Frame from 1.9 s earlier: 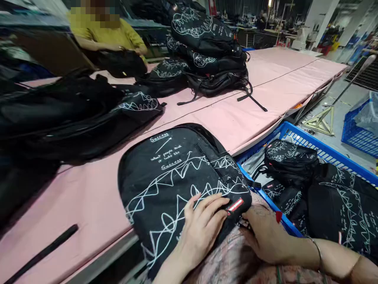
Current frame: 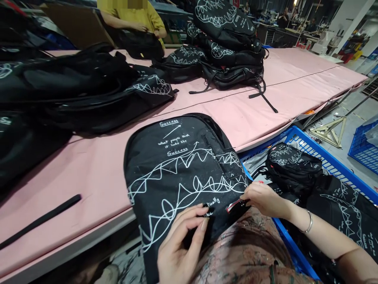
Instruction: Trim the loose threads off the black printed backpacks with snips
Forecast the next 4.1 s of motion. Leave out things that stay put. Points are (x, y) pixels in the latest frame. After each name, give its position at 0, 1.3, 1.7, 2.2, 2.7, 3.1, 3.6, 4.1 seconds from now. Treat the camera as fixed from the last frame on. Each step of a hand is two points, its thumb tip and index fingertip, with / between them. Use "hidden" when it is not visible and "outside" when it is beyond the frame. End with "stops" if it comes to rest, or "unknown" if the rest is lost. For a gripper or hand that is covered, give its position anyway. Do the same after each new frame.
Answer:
black backpack with white print: (182, 189) (180, 190) (178, 190) (178, 191) (177, 194) (183, 189) (182, 185) (180, 199)
red-handled thread snips: (246, 197) (253, 192) (253, 191) (248, 192) (242, 195) (245, 173) (217, 142) (249, 167)
left hand: (202, 225)/(207, 225) (222, 203)/(224, 209) (221, 203)/(224, 208) (221, 203)/(224, 208) (221, 206)/(225, 212) (118, 211)/(136, 218) (106, 162)/(109, 170) (38, 266)/(81, 247)
right hand: (249, 202)/(241, 201) (255, 193)/(254, 194) (256, 192)/(254, 193) (247, 196)/(245, 197) (240, 200)/(237, 202) (234, 171)/(233, 170) (199, 131)/(212, 136) (238, 176)/(240, 172)

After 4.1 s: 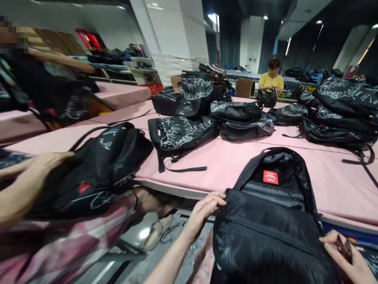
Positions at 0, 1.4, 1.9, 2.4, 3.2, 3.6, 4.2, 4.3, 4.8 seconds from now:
black backpack with white print: (270, 221) (272, 220) (272, 225) (280, 220) (283, 219) stops
red-handled thread snips: (344, 249) outside outside (321, 247) (297, 185) (301, 190) (299, 188) stops
right hand: (325, 247)/(325, 244) (327, 272)/(317, 247) outside unknown

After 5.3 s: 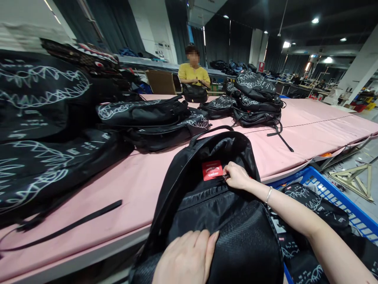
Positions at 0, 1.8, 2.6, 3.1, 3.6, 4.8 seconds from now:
black backpack with white print: (216, 213) (209, 190) hidden hidden (200, 170) (209, 179)
red-handled thread snips: (226, 176) (260, 183) hidden hidden (233, 160) (242, 160)
right hand: (228, 177)/(224, 176) (258, 175)/(245, 164) unknown

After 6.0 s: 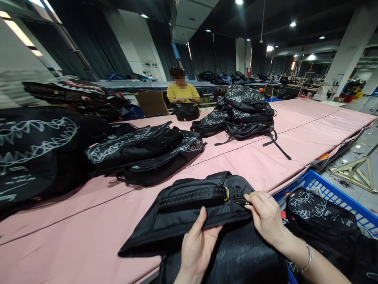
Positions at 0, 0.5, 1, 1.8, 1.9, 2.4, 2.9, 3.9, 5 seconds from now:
black backpack with white print: (213, 231) (213, 235) (216, 242) (201, 246) (205, 244) (206, 248) (207, 250) (210, 232) (215, 243)
red-handled thread snips: (243, 202) (244, 204) (254, 201) (224, 190) (210, 192) (204, 196) (198, 205) (219, 246) (231, 241)
left hand: (207, 211)/(210, 198) (209, 212)/(211, 201) (218, 213)/(211, 204) (182, 236)/(187, 226) (187, 239)/(192, 231) (190, 242)/(194, 227) (190, 242)/(197, 228) unknown
right hand: (250, 203)/(245, 200) (250, 206)/(245, 204) (249, 201)/(248, 192) (222, 198)/(219, 194) (214, 193)/(212, 191) (206, 197)/(205, 198) (203, 201)/(202, 203) (228, 232)/(218, 233) (233, 234)/(222, 236)

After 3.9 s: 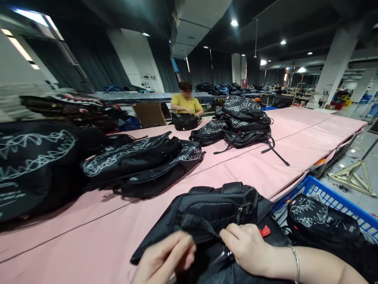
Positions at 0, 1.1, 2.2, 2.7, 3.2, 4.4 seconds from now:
black backpack with white print: (216, 241) (222, 251) (231, 257) stops
red-handled thread snips: (225, 254) (237, 249) (257, 248) (255, 254) (249, 251) (250, 209)
right hand: (233, 240)/(223, 241) (239, 241)/(228, 244) (246, 235)/(243, 237) (244, 242)/(240, 243) (243, 237)/(236, 236) (240, 218)/(239, 212)

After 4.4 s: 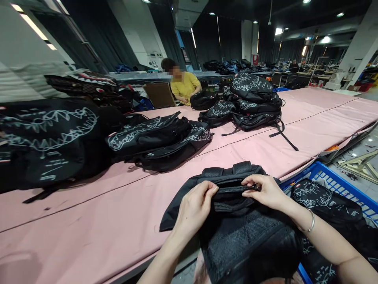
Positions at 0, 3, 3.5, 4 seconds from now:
black backpack with white print: (236, 225) (220, 206) (215, 202) (217, 211)
left hand: (214, 188)/(215, 192) (251, 187)/(250, 185) (239, 160)/(235, 161) (177, 196)/(183, 204)
right hand: (244, 194)/(243, 189) (253, 186)/(254, 187) (246, 186)/(244, 190) (249, 190)/(246, 191)

